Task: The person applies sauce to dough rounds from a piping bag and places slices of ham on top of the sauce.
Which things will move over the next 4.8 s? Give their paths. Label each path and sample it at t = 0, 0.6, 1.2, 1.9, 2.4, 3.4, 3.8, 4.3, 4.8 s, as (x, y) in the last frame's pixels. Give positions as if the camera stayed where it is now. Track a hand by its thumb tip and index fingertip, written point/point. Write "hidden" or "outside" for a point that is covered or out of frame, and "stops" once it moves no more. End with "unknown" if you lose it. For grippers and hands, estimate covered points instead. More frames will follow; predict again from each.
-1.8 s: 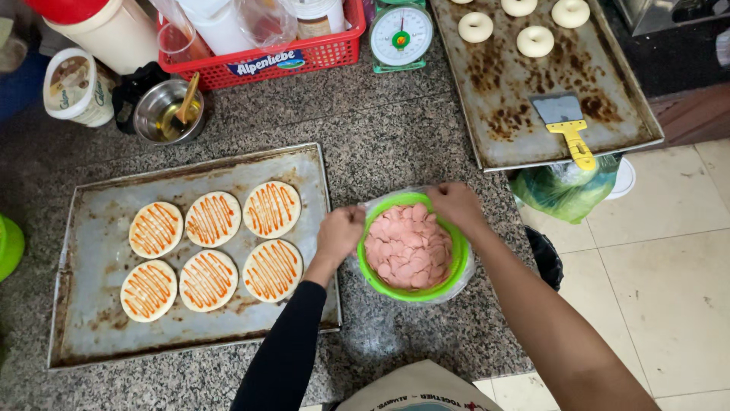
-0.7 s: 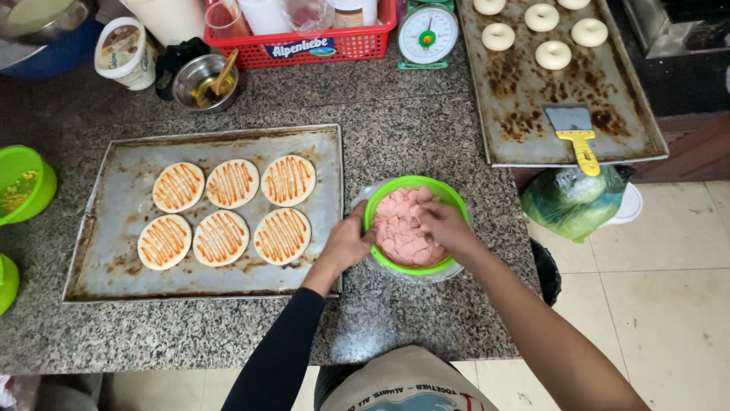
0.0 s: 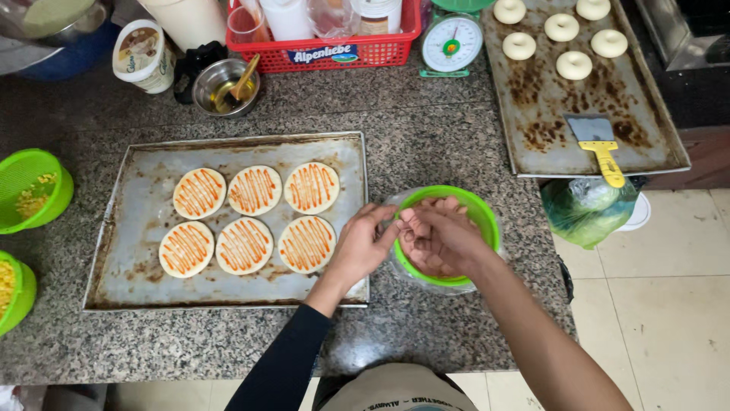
handful of ham slices: (412, 220) (324, 240) (342, 204) (350, 183) (343, 181) (316, 185) (321, 189) (339, 184) (344, 185)
round pink ham slice: hidden (315, 234) (282, 182) (307, 161) stops
round pink ham slice: hidden hidden hidden hidden hidden hidden (302, 174) (284, 168) hidden
left hand: (398, 224)/(397, 210) (305, 229)/(306, 228) (275, 176)/(277, 177) (306, 153)/(299, 156) (296, 147)/(291, 152) (292, 164)/(293, 154) (291, 168)/(293, 161) (290, 168)/(290, 170) (303, 160)/(296, 172)
right hand: (420, 212)/(410, 214) (321, 232)/(321, 243) (339, 186)/(333, 192) (348, 169)/(344, 169) (340, 164)/(336, 162) (316, 170)/(313, 177) (320, 172)/(315, 177) (341, 172)/(336, 177) (347, 176)/(342, 180)

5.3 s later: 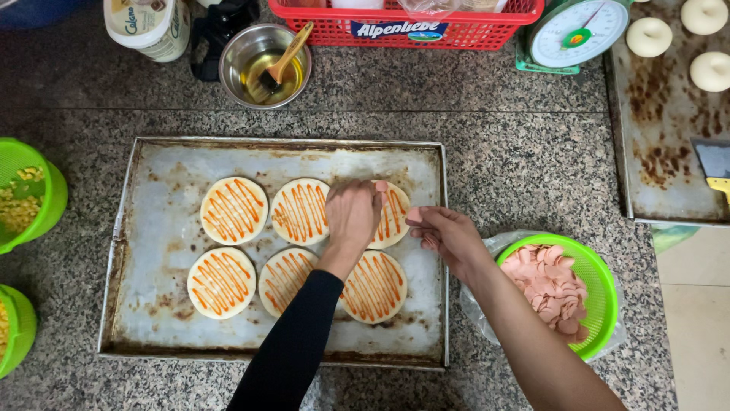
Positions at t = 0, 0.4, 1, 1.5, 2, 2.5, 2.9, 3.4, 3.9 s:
handful of ham slices: (419, 220) (411, 229) (415, 217) (409, 223) (421, 218) (420, 220) (416, 222) (400, 229) (424, 233)
round pink ham slice: hidden hidden hidden (394, 218) (374, 213) (376, 214) stops
round pink ham slice: hidden hidden hidden hidden hidden hidden hidden (393, 224) (363, 223)
left hand: (378, 193)/(372, 195) (401, 224)/(404, 214) (371, 213)/(370, 215) (391, 225)/(384, 223) (374, 216)/(374, 215) (379, 208)/(369, 216) (379, 209)/(368, 214) (396, 231)/(393, 224) (363, 219)/(359, 225)
right hand: (425, 211)/(414, 213) (415, 209)/(405, 214) (425, 209)/(413, 211) (419, 207)/(408, 209) (426, 210)/(419, 213) (428, 211)/(418, 217) (421, 215)/(414, 218) (400, 227)/(395, 224) (422, 225)/(414, 219)

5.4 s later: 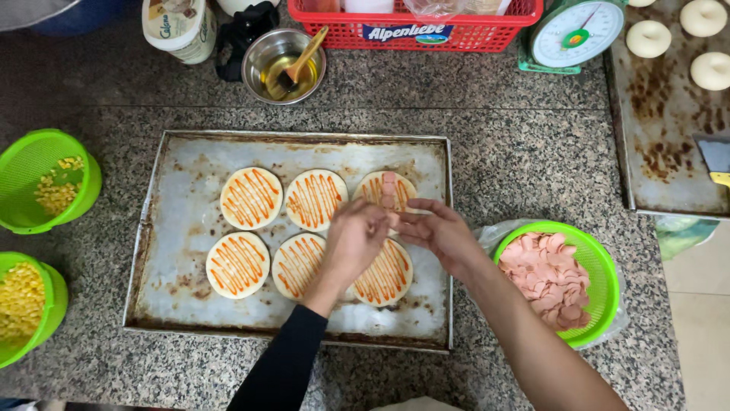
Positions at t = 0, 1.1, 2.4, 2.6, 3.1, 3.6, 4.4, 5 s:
handful of ham slices: (420, 229) (427, 225) (400, 214) (400, 206) (415, 190) (413, 189) hidden hidden
round pink ham slice: hidden hidden hidden (394, 203) (375, 175) stops
round pink ham slice: hidden hidden hidden hidden hidden hidden (348, 181) (365, 181)
left hand: (384, 222)/(384, 221) (394, 220)/(393, 213) (385, 224)/(390, 212) (384, 210)/(386, 199) (371, 168)/(369, 169) (370, 164)/(364, 164) (345, 174)/(344, 174) (360, 176)/(352, 178)
right hand: (418, 220)/(409, 202) (437, 195)/(412, 202) (406, 206)/(394, 207) (407, 198)/(400, 197) (423, 187)/(418, 186) (427, 181)/(415, 183) (409, 181)/(394, 183) (407, 184)/(393, 188)

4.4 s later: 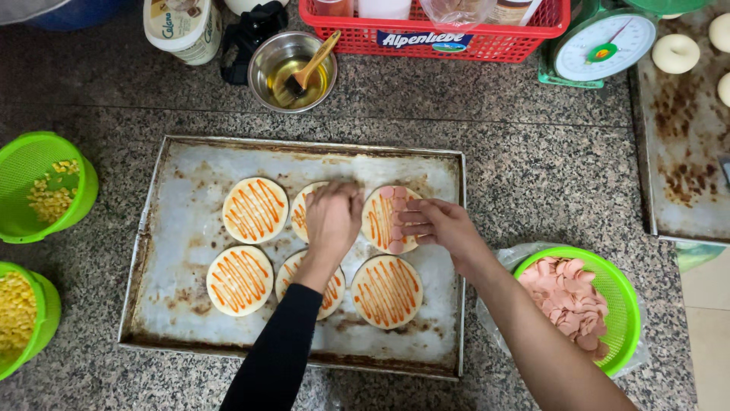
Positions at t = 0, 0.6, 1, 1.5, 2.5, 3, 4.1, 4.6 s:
handful of ham slices: hidden hidden hidden hidden (581, 284) (567, 304) (416, 279) (413, 250)
round pink ham slice: (358, 196) (375, 196) (382, 193) (381, 199) stops
left hand: (359, 195)/(357, 195) (373, 196)/(365, 198) (381, 192)/(378, 192) (501, 282)/(487, 280) (535, 336)/(535, 313) (584, 345)/(576, 319) (408, 304)/(422, 285) (395, 250)/(395, 257)
right hand: (424, 204)/(408, 205) (422, 208)/(407, 210) (476, 204)/(458, 203) (609, 284)/(605, 270) (576, 287)/(568, 271) (575, 309)/(557, 297) (423, 261)/(410, 267) (430, 228)/(413, 235)

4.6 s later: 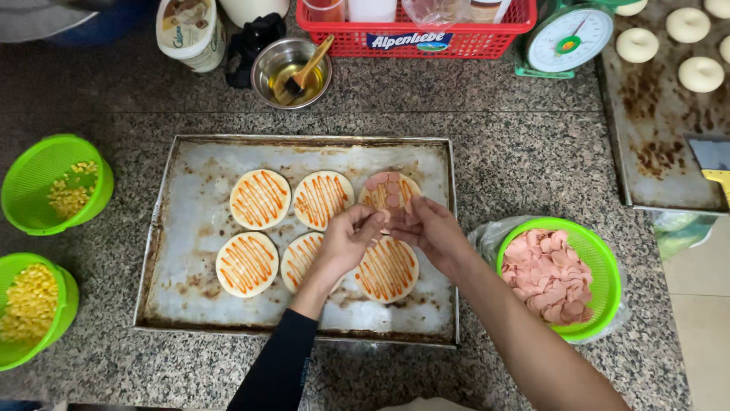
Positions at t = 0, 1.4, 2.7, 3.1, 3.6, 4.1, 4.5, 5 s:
handful of ham slices: (401, 219) (414, 201) (384, 207) (388, 212) (389, 220) (394, 211) (403, 207) (400, 209)
left hand: (384, 214)/(384, 223) (364, 189)/(355, 191) (371, 202)/(372, 193) (370, 211)/(372, 205) (373, 221)/(376, 209) (359, 201)/(360, 197) (364, 202)/(366, 200) (363, 200)/(355, 200)
right hand: (416, 197)/(401, 206) (419, 185)/(406, 198) (393, 202)/(384, 203) (392, 195)/(380, 207) (390, 205)/(382, 211) (395, 197)/(388, 205) (403, 198)/(396, 198) (399, 199)/(394, 202)

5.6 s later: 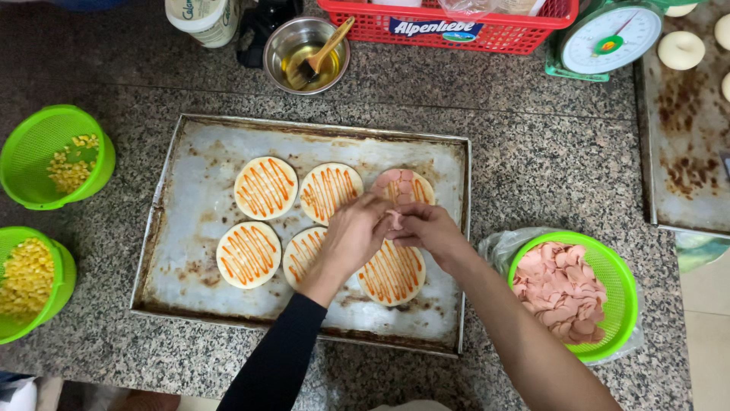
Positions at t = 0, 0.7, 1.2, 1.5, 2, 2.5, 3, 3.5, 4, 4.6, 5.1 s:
handful of ham slices: (396, 220) (410, 217) (405, 221) (398, 225) (425, 221) (418, 221) (408, 216) (409, 212) (426, 208) (421, 206) (410, 206)
left hand: (387, 219)/(389, 209) (376, 213)/(373, 211) (380, 211)/(378, 209) (389, 221)/(385, 220) (381, 219)/(379, 218) (383, 221)/(375, 225) (396, 219)/(399, 212) (398, 210)/(399, 204) (391, 184)/(393, 180) (390, 174)/(387, 172) (406, 208)/(402, 204)
right hand: (401, 218)/(395, 212) (416, 218)/(410, 211) (408, 218)/(402, 216) (409, 224)/(399, 221) (426, 219)/(419, 206) (416, 220)/(412, 219) (411, 212)/(405, 205) (416, 208)/(409, 201) (431, 205)/(425, 200) (432, 200)/(423, 198) (419, 205)/(414, 202)

